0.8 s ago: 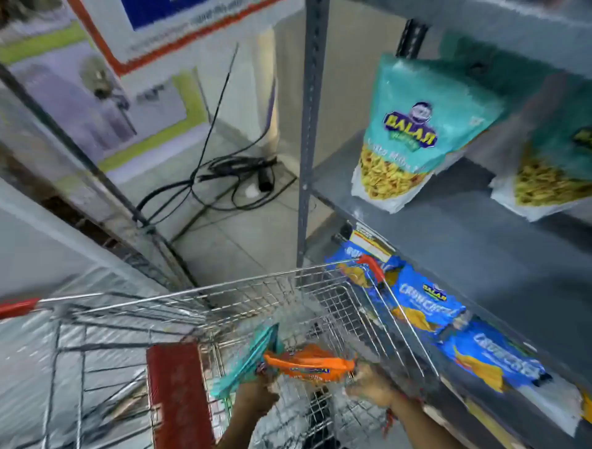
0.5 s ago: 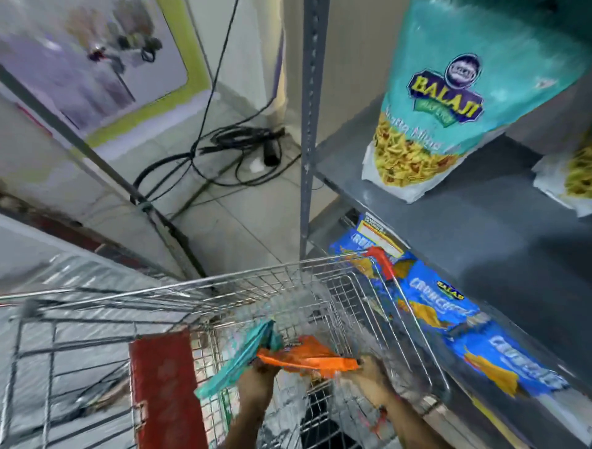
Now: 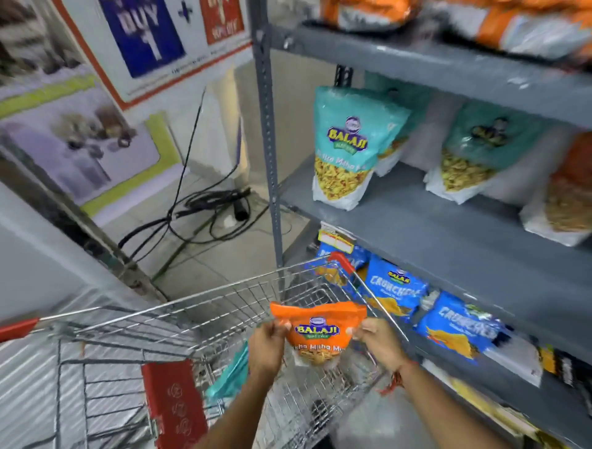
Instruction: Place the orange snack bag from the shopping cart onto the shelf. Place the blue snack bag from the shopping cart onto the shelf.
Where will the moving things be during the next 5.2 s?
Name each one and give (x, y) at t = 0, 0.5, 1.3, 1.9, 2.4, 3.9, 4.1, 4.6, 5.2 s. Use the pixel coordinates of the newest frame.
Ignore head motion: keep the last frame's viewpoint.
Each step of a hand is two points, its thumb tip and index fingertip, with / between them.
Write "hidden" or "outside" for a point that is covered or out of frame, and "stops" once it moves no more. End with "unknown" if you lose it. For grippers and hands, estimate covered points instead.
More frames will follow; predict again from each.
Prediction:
orange Balaji Tikha Mitha Mix snack bag: (318, 333) (447, 229) outside outside outside hidden hidden hidden outside
teal Balaji Khatta Mitha Mix snack bag: (232, 374) hidden hidden hidden hidden (245, 360) (248, 356) (287, 302) (503, 183)
left hand: (289, 325)/(288, 339) (409, 162)/(383, 192) outside/(575, 187) outside outside (235, 388)/(235, 393) (232, 385)/(234, 392) (254, 300)/(260, 309) (428, 81)/(438, 91)
right hand: (352, 337)/(351, 336) (562, 222)/(550, 236) outside outside outside (266, 346)/(262, 346) (272, 341)/(272, 343) (320, 289)/(334, 303) outside

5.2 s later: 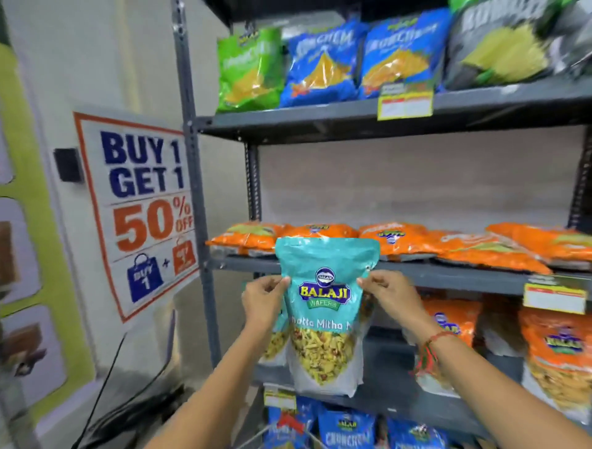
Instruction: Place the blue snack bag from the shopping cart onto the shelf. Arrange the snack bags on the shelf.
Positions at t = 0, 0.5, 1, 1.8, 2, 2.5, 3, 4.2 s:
teal Balaji Khatta Mitha Mix snack bag: (325, 313) (347, 313) (353, 328) stops
left hand: (289, 280)/(292, 284) (314, 282)/(317, 286) (327, 310)/(330, 310) (343, 329)/(333, 322) (350, 370)/(335, 355) (347, 363)/(334, 348) (380, 377)/(370, 363) (456, 386)/(449, 381)
right hand: (356, 281)/(362, 295) (378, 284)/(381, 298) (376, 314)/(384, 328) (369, 327)/(372, 322) (363, 370)/(372, 353) (355, 372)/(360, 357) (404, 398)/(419, 377) (492, 401)/(502, 385)

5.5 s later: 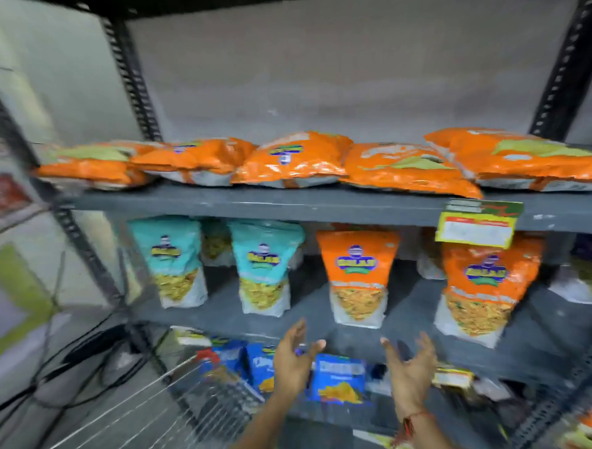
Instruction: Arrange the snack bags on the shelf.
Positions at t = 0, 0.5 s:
left hand: (324, 345)/(307, 325) (156, 338)/(147, 326)
right hand: (378, 339)/(411, 337) (192, 347)/(203, 323)

